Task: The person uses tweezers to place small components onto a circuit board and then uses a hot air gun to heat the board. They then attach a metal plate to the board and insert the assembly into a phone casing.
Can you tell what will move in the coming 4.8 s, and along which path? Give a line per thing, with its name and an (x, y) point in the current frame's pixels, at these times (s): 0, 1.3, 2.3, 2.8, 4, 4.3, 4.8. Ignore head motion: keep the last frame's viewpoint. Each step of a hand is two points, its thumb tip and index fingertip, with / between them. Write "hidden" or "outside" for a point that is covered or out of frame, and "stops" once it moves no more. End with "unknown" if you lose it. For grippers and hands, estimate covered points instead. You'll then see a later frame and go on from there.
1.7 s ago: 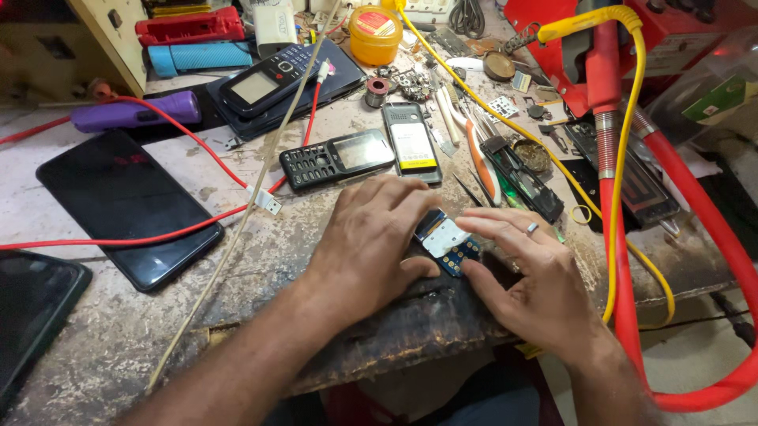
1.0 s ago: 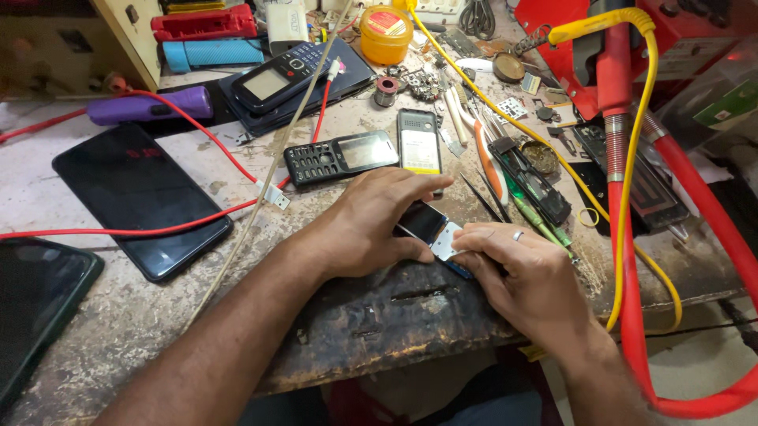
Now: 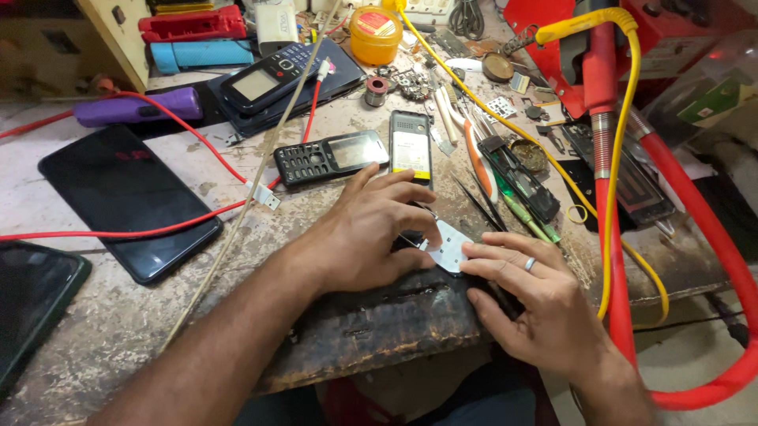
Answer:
phone circuit board with screen: (419, 240) hidden hidden (404, 230) (418, 237) (415, 237) (412, 242)
white metal keypad plate: (449, 246) (440, 241) (433, 212) (430, 190) (428, 199) stops
left hand: (423, 269)/(434, 245) (439, 263)/(449, 237) (435, 236)/(438, 171) (426, 177)/(417, 172) (439, 187)/(444, 183) (435, 188)/(440, 186) (438, 190)/(435, 194)
right hand: (475, 295)/(467, 268) (489, 245)/(488, 228) (447, 225)/(461, 171) (441, 199)/(453, 161) (461, 192)/(446, 173) (451, 196)/(444, 175) (459, 189)/(449, 182)

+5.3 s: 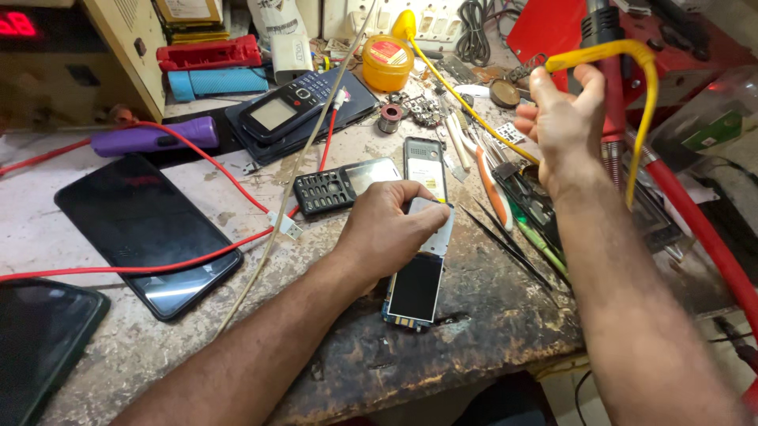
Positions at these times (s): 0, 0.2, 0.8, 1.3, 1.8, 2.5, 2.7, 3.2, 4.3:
yellow soldering iron: (564, 60) (564, 60) (541, 271) (488, 305) (481, 302) (474, 303) (472, 304) (477, 302) (464, 303)
right hand: (540, 72)/(577, 68) (551, 48)/(571, 51) (535, 291)/(557, 263) (477, 333)/(476, 319) (482, 337)/(466, 318) (485, 344)/(458, 320) (480, 351)/(454, 322) (485, 358)/(457, 320) (466, 346)/(437, 316)

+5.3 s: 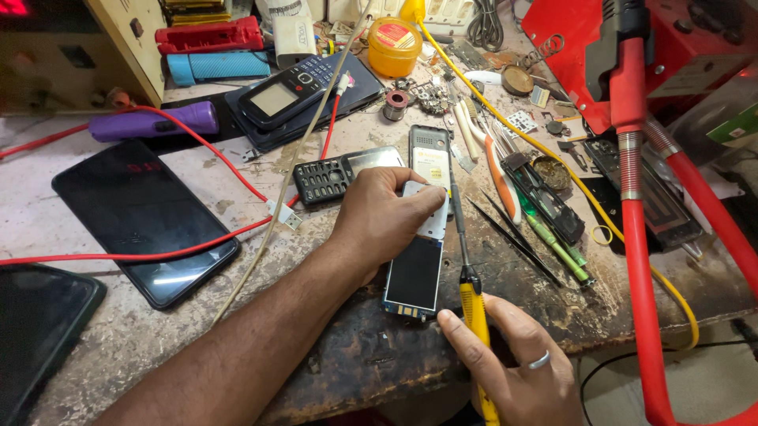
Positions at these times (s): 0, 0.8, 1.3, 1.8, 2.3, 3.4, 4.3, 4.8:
phone circuit board with screen: (418, 252) (426, 252) (437, 261) (446, 259) (444, 261) (438, 287) (430, 165) (429, 166)
white metal keypad plate: (430, 213) (435, 213) (449, 225) (458, 219) (465, 223) (472, 265) (456, 202) (446, 203)
yellow soldering iron: (471, 301) (527, 254) (507, 176) (523, 175) (523, 176) (500, 188) (523, 170) (532, 186)
left hand: (440, 194)/(440, 205) (440, 191)/(442, 203) (456, 198)/(461, 218) (458, 200)/(463, 201) (461, 207)/(463, 205) (475, 234)/(463, 213) (459, 182)/(473, 205) (467, 200)/(468, 202)
right hand: (472, 356)/(447, 316) (505, 294)/(512, 265) (477, 204)/(492, 189) (507, 195)/(517, 176) (509, 200)/(522, 180) (482, 221)/(500, 192) (488, 200)/(519, 173) (513, 216)/(524, 191)

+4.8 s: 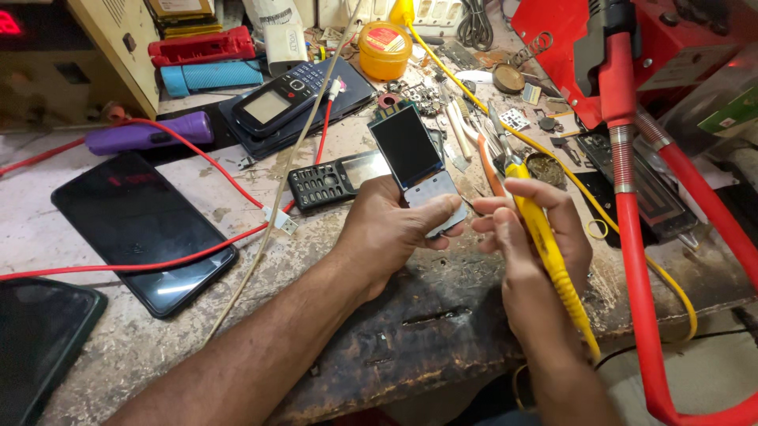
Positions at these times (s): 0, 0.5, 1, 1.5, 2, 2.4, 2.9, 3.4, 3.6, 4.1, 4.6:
phone circuit board with screen: (417, 166) (418, 164) (426, 163) (404, 153) (390, 145) (387, 147) (386, 149) (386, 149) (385, 149) (385, 149) (393, 150)
white metal keypad plate: (436, 201) (437, 198) (444, 200) (430, 182) (417, 175) (413, 175) (413, 176) (412, 175) (412, 175) (411, 176) (420, 180)
yellow soldering iron: (519, 181) (522, 201) (510, 181) (521, 223) (486, 253) (474, 273) (470, 275) (469, 277) (471, 276) (471, 274) (502, 266)
left hand: (455, 198)/(457, 199) (463, 205)/(462, 203) (469, 219)/(470, 207) (447, 185)/(450, 179) (443, 182)/(440, 182) (439, 180)/(437, 180) (438, 182)/(437, 183) (437, 182)/(436, 183) (436, 181)/(435, 182) (437, 181)/(435, 183) (439, 177)/(442, 180)
right hand: (502, 212)/(511, 187) (507, 233)/(518, 205) (480, 216)/(506, 183) (510, 266)/(513, 229) (473, 301)/(498, 274) (467, 314)/(473, 293) (465, 313)/(468, 294) (463, 314)/(465, 297) (466, 313)/(468, 296) (467, 313)/(468, 293) (484, 308)/(504, 283)

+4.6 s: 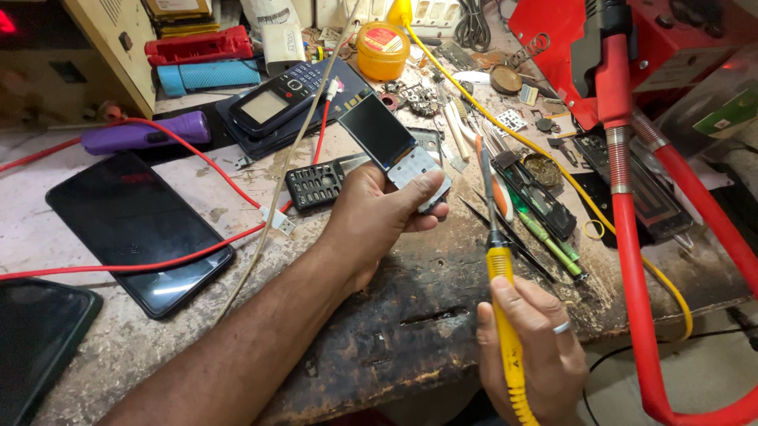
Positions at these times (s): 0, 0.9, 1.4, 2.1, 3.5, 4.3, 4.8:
phone circuit board with screen: (392, 149) (426, 161) (454, 167) (421, 279) (411, 255) stops
white metal keypad plate: (418, 179) (454, 193) (489, 188) (454, 249) (438, 220) stops
yellow soldering iron: (500, 264) (515, 172) (551, 157) (477, 184) (496, 290) (496, 301) (495, 298)
left hand: (437, 176)/(440, 179) (460, 202)/(466, 197) (401, 122)/(405, 113) (455, 250)/(443, 265) (434, 206)/(443, 221) (431, 206)/(431, 229) (434, 204)/(434, 228)
right hand: (482, 306)/(502, 281) (502, 193)/(519, 177) (522, 189)/(557, 165) (469, 220)/(477, 198) (498, 328)/(505, 296) (497, 338)/(498, 307) (495, 336)/(496, 307)

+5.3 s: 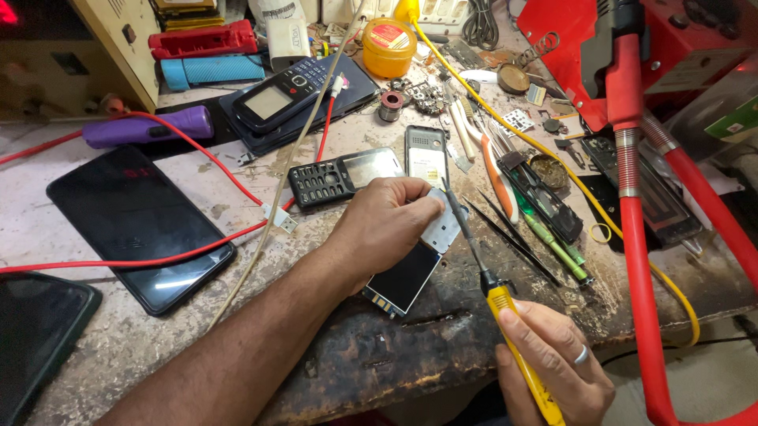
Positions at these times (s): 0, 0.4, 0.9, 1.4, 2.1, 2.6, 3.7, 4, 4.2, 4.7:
white metal keypad plate: (442, 224) (440, 225) (441, 225) (442, 225) (441, 224) (439, 224) (436, 216) (431, 214) stops
yellow soldering iron: (502, 303) (501, 301) (498, 302) (508, 299) (507, 297) (499, 299) (537, 301) (523, 306) (521, 307) (512, 306)
left hand: (440, 204)/(439, 228) (441, 204)/(437, 229) (438, 206)/(442, 229) (440, 206)/(438, 231) (439, 207)/(443, 229) (438, 208)/(445, 228) (447, 207)/(447, 214) (441, 206)/(447, 202) stops
right hand: (500, 339)/(504, 307) (500, 338)/(504, 308) (501, 339)/(504, 309) (505, 338)/(512, 305) (508, 337)/(517, 303) (504, 341)/(509, 307) (543, 345)/(558, 318) (533, 348)/(543, 315) (527, 347)/(539, 316) (512, 344)/(522, 312)

